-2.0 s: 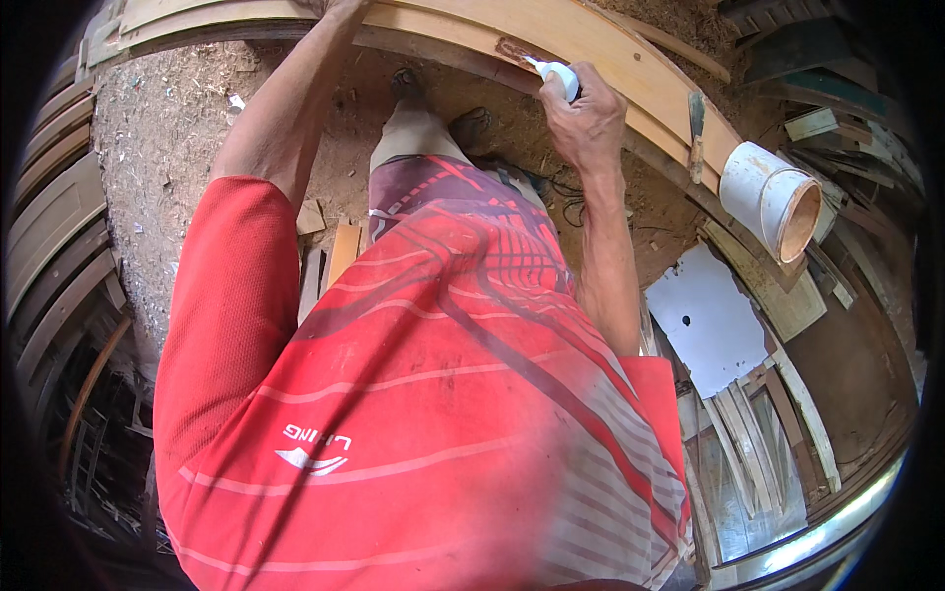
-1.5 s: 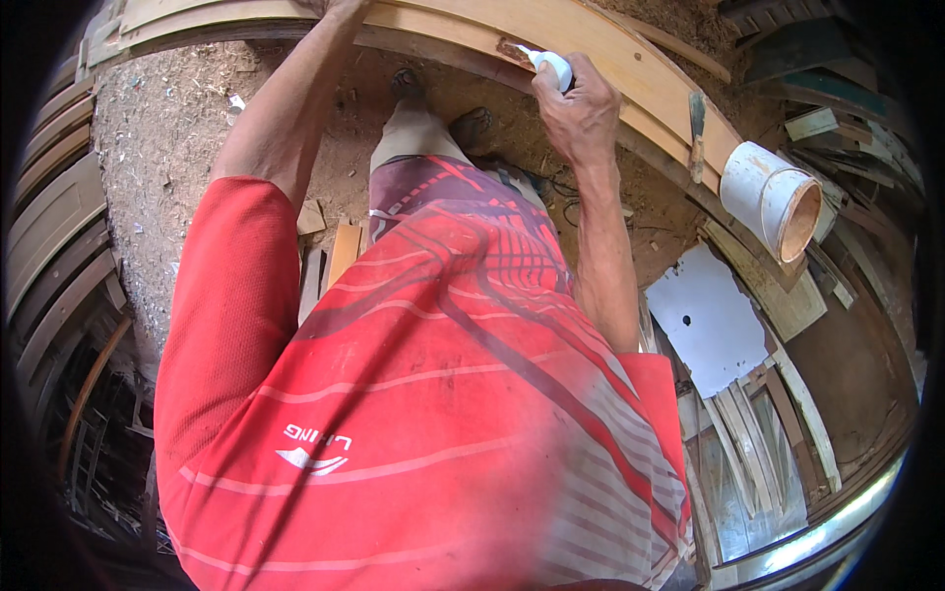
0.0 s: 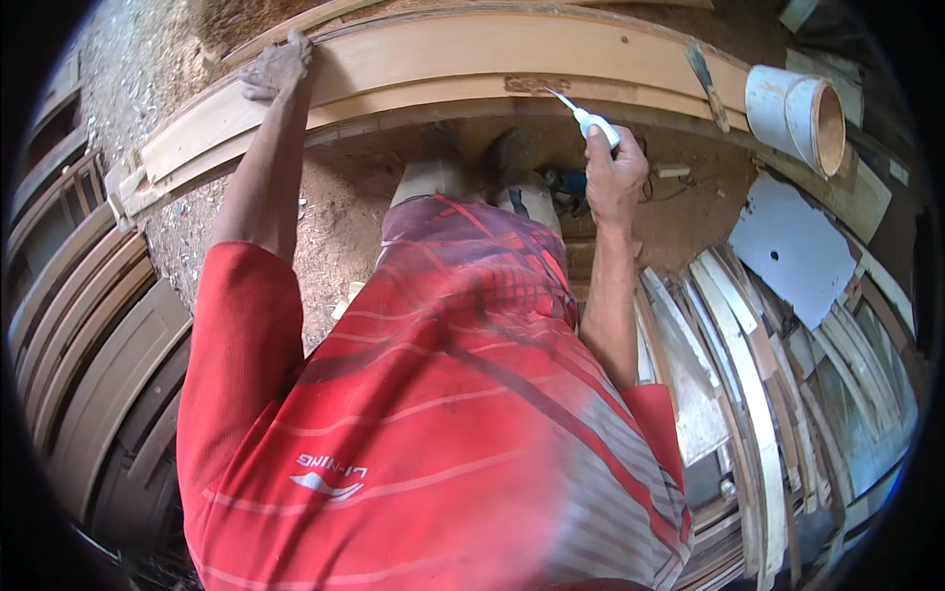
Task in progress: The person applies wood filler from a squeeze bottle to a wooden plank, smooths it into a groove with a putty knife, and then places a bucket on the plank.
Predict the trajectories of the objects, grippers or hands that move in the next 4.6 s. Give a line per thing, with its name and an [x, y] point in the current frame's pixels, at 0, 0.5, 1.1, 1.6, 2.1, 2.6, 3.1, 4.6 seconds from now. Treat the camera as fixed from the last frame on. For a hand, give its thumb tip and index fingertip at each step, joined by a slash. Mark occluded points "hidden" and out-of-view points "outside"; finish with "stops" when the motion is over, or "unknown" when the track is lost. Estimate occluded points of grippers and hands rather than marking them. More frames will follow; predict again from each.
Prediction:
white squeeze bottle with long nozzle: [595, 127] [611, 126] [593, 116] [569, 113] [560, 112] [560, 112] [575, 113] [573, 109]
left hand: [296, 32]/[266, 52] [289, 32]/[264, 52] [297, 27]/[271, 49] [293, 33]/[267, 50] [292, 31]/[298, 42] [291, 33]/[298, 46] [297, 30]/[292, 48] [267, 45]/[279, 56]
right hand: [595, 131]/[592, 131] [605, 124]/[607, 126] [587, 115]/[590, 115] [565, 113]/[570, 114] [553, 112]/[561, 118] [553, 112]/[561, 117] [566, 112]/[573, 118] [564, 109]/[576, 120]

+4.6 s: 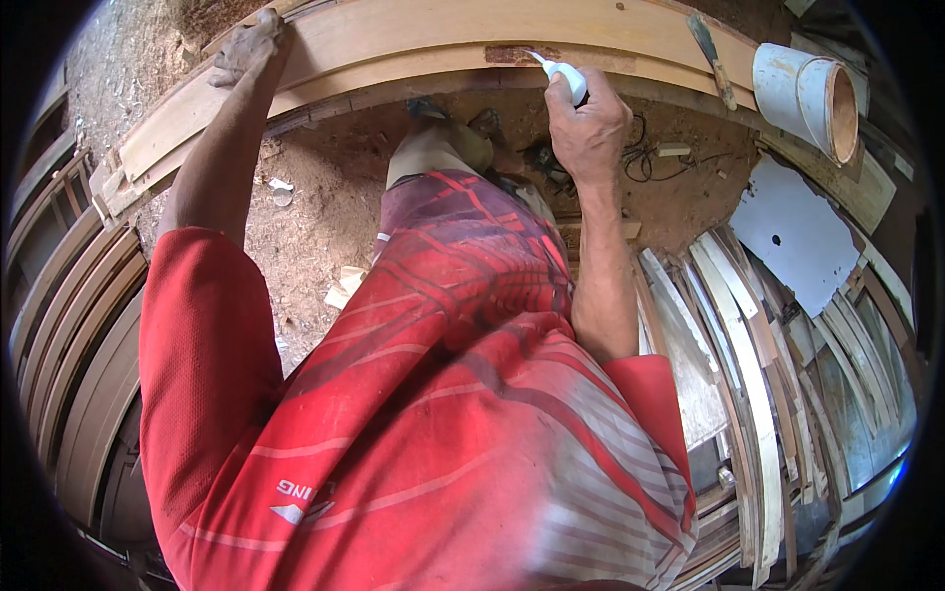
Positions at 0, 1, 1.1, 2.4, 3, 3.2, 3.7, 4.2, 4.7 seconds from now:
white squeeze bottle with long nozzle: [567, 78] [590, 85] [590, 85] [571, 90] [575, 90] [569, 91] [597, 92] [618, 96] [618, 96]
left hand: [257, 18]/[270, 29] [282, 6]/[285, 19] [283, 5]/[286, 19] [282, 5]/[289, 19] [279, 7]/[287, 21] [289, 2]/[284, 17] [280, 2]/[254, 21] [288, 10]/[280, 25] [286, 2]/[266, 16]
right hand: [557, 78]/[570, 91] [579, 81]/[588, 85] [579, 80]/[588, 84] [563, 88]/[574, 96] [563, 87]/[574, 95] [559, 90]/[571, 98] [589, 89]/[596, 99] [613, 90]/[617, 98] [611, 91]/[615, 97]

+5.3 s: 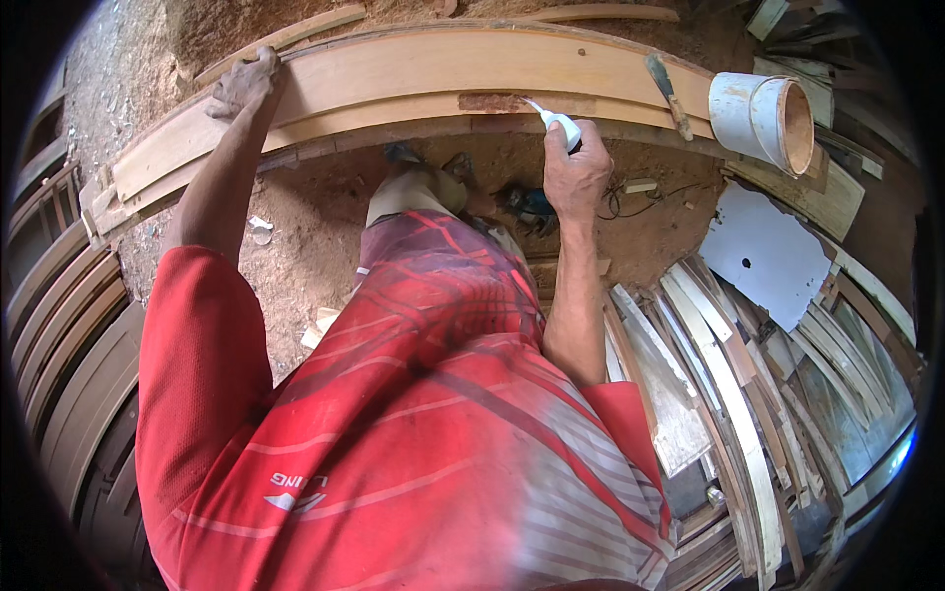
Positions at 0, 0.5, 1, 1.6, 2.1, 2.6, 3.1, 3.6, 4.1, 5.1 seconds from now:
white squeeze bottle with long nozzle: [561, 129] [574, 129] [576, 132] [583, 132] [579, 136] [568, 141] [584, 142] [570, 139] stops
left hand: [275, 49]/[269, 64] [260, 58]/[253, 74] [268, 50]/[258, 70] [275, 47]/[267, 63] [270, 50]/[267, 66] [266, 52]/[260, 66] [265, 49]/[253, 70] [264, 56]/[252, 69] [265, 49]/[254, 71] [270, 49]/[264, 66]
right hand: [556, 124]/[562, 129] [565, 124]/[572, 128] [569, 126]/[575, 134] [574, 126]/[579, 130] [571, 130]/[578, 136] [561, 136]/[566, 143] [577, 137]/[583, 144] [562, 135]/[567, 141] stops

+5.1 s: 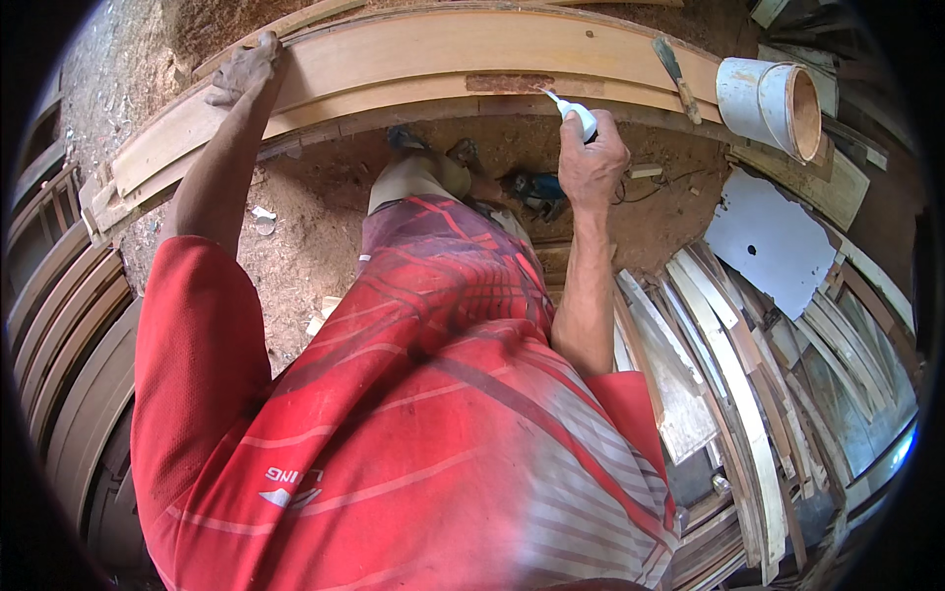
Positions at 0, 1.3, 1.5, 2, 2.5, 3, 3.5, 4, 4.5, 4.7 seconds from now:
white squeeze bottle with long nozzle: [577, 118] [571, 119] [556, 115] [535, 112] [566, 115] [590, 117] [628, 125] [640, 139] [626, 165] [630, 163]
right hand: [572, 113]/[578, 121] [563, 113]/[569, 119] [550, 113]/[556, 120] [528, 110]/[538, 120] [556, 111]/[564, 118] [582, 110]/[587, 119] [626, 120]/[625, 126] [642, 140]/[630, 142] [631, 165]/[621, 167] [634, 163]/[624, 164]

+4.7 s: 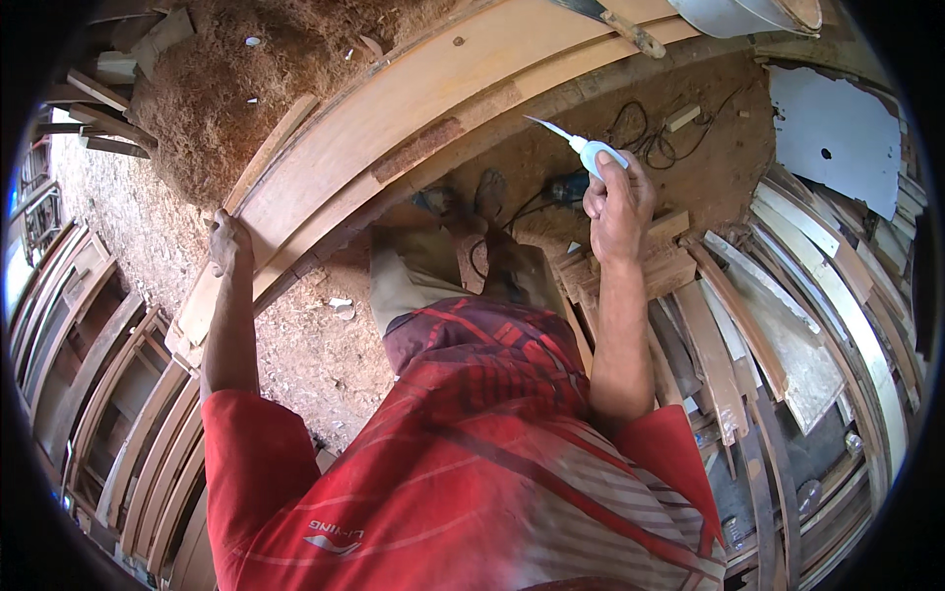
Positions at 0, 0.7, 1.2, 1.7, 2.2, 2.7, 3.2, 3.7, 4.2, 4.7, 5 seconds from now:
white squeeze bottle with long nozzle: [600, 157] [593, 161] [593, 182] [605, 141] [592, 117] [582, 114] [585, 118] [588, 129] [580, 118] [589, 121] [588, 114]
left hand: [220, 210]/[222, 222] [218, 214]/[221, 224] [208, 226]/[215, 234] [219, 212]/[221, 224] [221, 208]/[223, 217] unknown
right hand: [603, 155]/[594, 161] [598, 159]/[589, 167] [602, 179]/[594, 183] [607, 140]/[602, 144] [590, 119]/[588, 122] [579, 114]/[578, 116] [582, 118]/[584, 120] [583, 127]/[583, 129] [576, 117]/[577, 120] stops

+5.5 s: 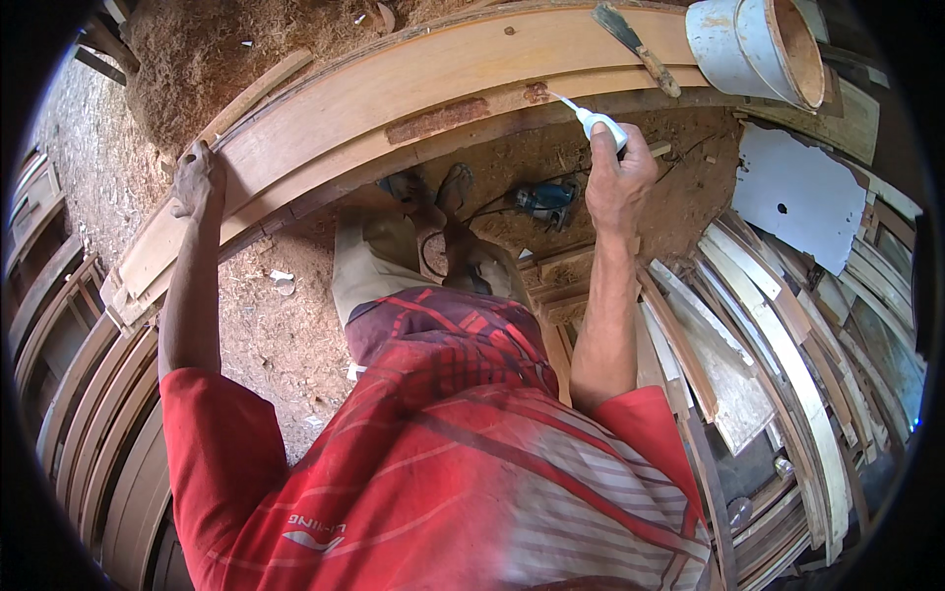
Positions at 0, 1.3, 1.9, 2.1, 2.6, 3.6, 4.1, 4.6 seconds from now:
white squeeze bottle with long nozzle: [601, 129] [574, 135] [561, 129] [559, 128] [556, 126] [553, 128] [553, 138] [562, 138]
right hand: [598, 127]/[595, 131] [569, 133]/[568, 139] [558, 126]/[559, 133] [556, 125]/[557, 132] [553, 125]/[554, 129] [549, 124]/[552, 135] [549, 135]/[551, 142] [558, 135]/[559, 140]

